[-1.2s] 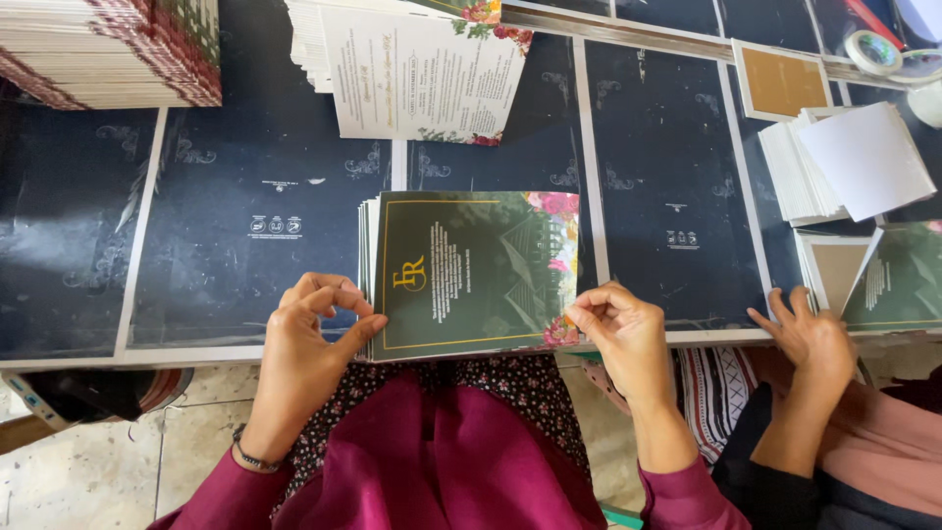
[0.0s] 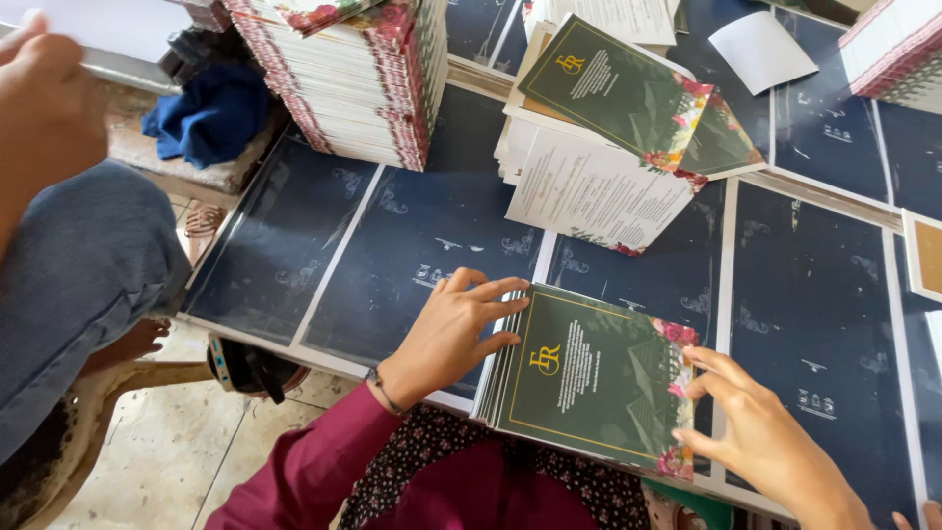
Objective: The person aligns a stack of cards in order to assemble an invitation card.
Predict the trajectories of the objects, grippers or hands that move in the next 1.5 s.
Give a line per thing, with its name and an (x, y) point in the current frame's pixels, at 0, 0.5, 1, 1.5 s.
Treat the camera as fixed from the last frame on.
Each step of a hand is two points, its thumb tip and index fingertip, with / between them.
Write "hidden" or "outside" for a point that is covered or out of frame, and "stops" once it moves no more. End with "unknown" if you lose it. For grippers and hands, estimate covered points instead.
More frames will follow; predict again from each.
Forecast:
white printed card with brown backing: (596, 188) (585, 188) (604, 229) (600, 374)
left hand: (517, 341)/(526, 306) (513, 340)/(528, 307) (516, 341)/(529, 303) (521, 322)/(488, 338)
right hand: (678, 434)/(697, 418) (628, 201)/(628, 172) (641, 239)/(627, 236) (688, 415)/(718, 380)

